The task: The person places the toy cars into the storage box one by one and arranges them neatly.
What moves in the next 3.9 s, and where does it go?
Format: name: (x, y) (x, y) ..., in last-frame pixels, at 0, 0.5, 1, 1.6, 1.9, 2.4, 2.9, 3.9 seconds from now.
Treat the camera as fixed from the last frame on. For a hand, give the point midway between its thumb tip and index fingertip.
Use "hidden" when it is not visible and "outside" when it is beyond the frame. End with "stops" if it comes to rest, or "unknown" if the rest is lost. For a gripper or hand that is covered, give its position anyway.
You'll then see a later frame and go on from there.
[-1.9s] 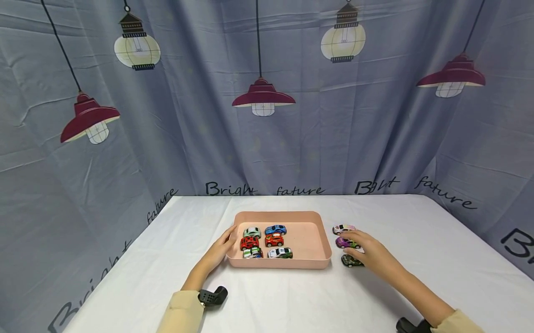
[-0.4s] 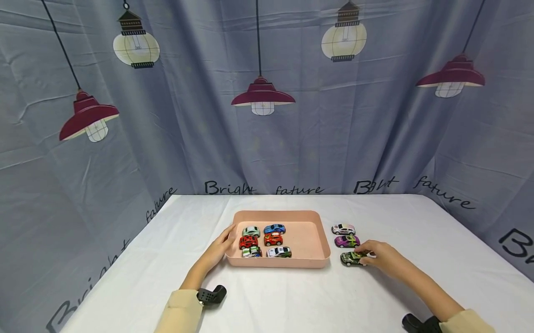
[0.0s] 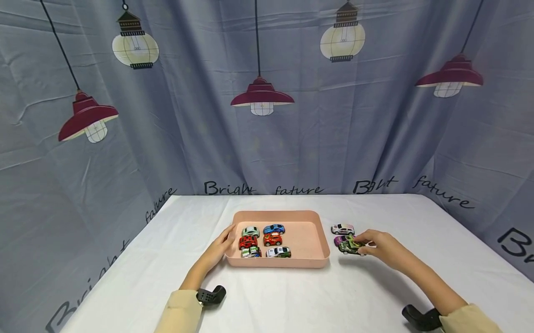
green camouflage toy car: (350, 247) (322, 240) (310, 251) stops
right hand: (361, 248) (333, 240) (319, 249) (318, 254) (318, 255) (319, 245) (333, 232) (356, 240)

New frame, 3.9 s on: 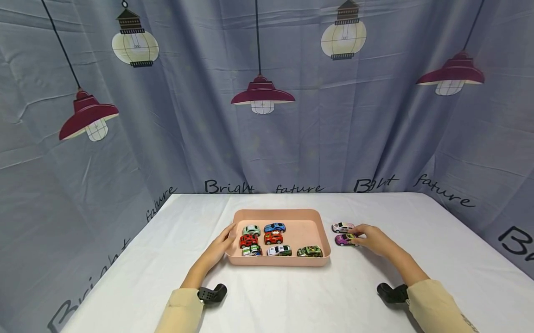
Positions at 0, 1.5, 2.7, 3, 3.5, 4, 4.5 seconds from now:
purple and green toy car: (347, 240) (312, 228) (308, 239) stops
right hand: (357, 238) (322, 227) (318, 234) (326, 226) (345, 224) stops

